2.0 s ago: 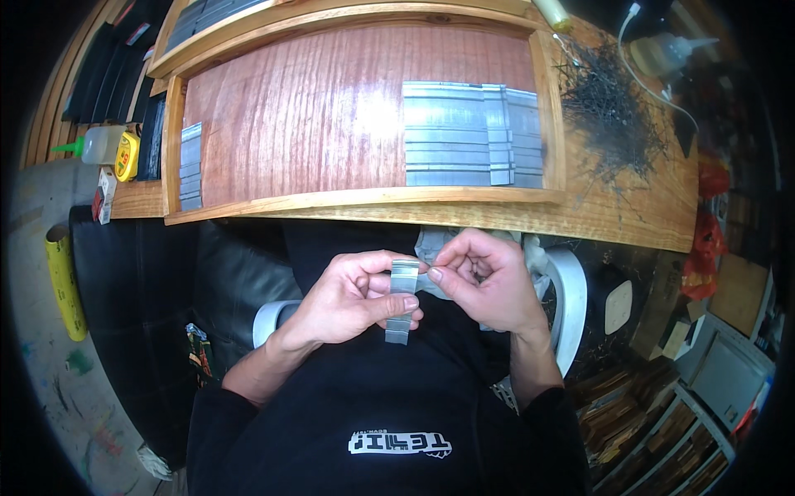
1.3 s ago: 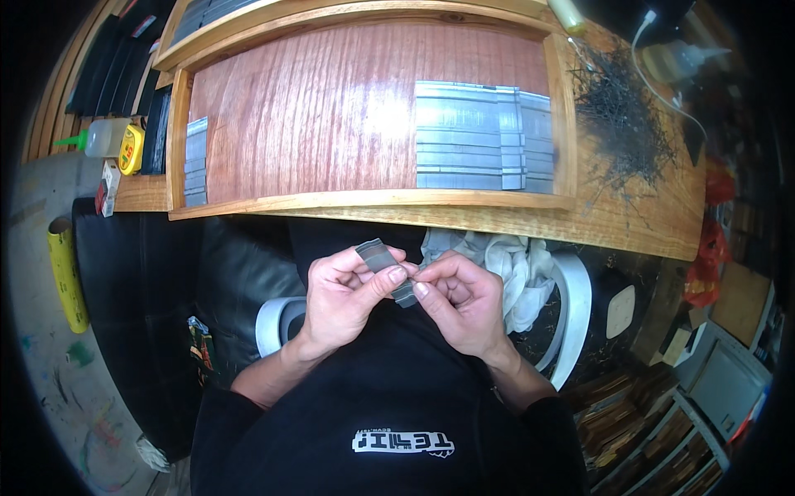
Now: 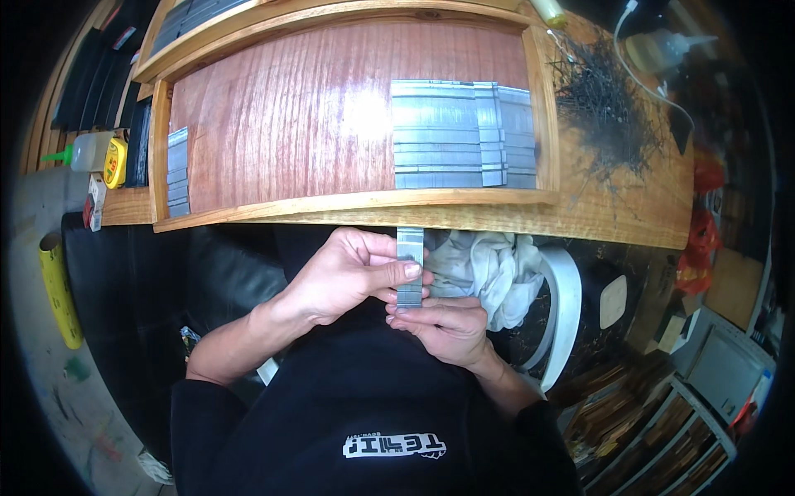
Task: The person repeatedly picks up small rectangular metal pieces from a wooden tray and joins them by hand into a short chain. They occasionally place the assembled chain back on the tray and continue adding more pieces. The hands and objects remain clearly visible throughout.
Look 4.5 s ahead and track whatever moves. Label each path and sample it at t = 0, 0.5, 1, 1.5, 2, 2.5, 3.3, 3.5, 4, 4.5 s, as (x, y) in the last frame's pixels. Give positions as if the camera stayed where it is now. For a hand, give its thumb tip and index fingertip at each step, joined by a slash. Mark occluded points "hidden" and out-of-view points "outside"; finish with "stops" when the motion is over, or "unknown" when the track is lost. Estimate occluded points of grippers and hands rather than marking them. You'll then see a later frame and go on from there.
stack of small silver metal strips: (410, 268) (405, 294) (395, 277) (395, 276) (390, 303) (391, 301) (386, 291) (394, 292) (398, 301) (397, 289)
thin metal sliver: hidden hidden hidden hidden hidden hidden (441, 266) (625, 189) hidden hidden
left hand: (417, 268)/(426, 260) (416, 292)/(426, 285) (405, 268)/(416, 264) (405, 270)/(416, 266) (401, 300)/(414, 286) (403, 299)/(415, 287) (394, 290)/(406, 279) (403, 294)/(410, 286) (412, 298)/(425, 288) (410, 283)/(420, 276)
right hand: (397, 324)/(397, 312) (432, 244)/(410, 251) (405, 251)/(388, 243) (402, 252)/(390, 247) (405, 279)/(407, 254) (408, 279)/(412, 257) (443, 272)/(450, 256) (640, 188)/(644, 172) (420, 280)/(418, 261) (407, 267)/(399, 256)

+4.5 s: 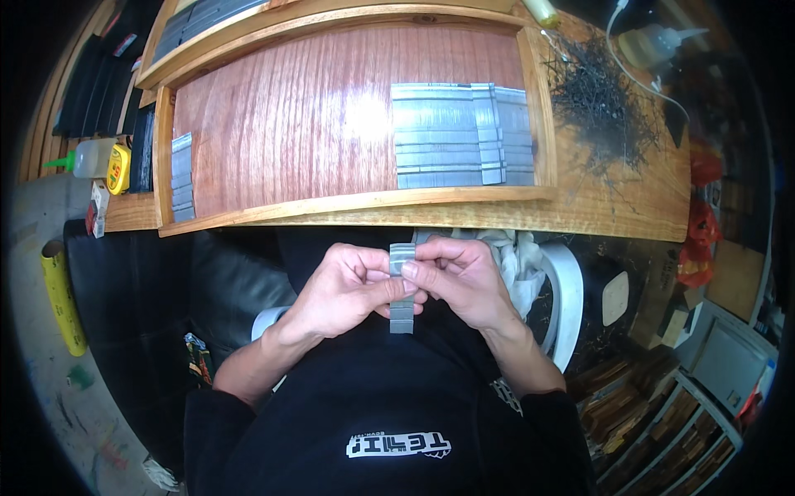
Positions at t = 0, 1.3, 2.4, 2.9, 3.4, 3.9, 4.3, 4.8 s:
stack of small silver metal strips: (401, 289) (401, 303) (391, 272) (393, 285) (395, 296) (394, 299) stops
left hand: (413, 282)/(424, 276) (411, 297)/(422, 289) (402, 263)/(413, 261) (403, 283)/(409, 281) (406, 291)/(416, 282) (403, 296)/(414, 283) stops
right hand: (411, 266)/(402, 256) (406, 280)/(406, 255) (396, 247)/(386, 243) (396, 262)/(389, 256) (398, 270)/(392, 264) (396, 275)/(389, 268) (395, 277)/(389, 266) (398, 276)/(396, 253)

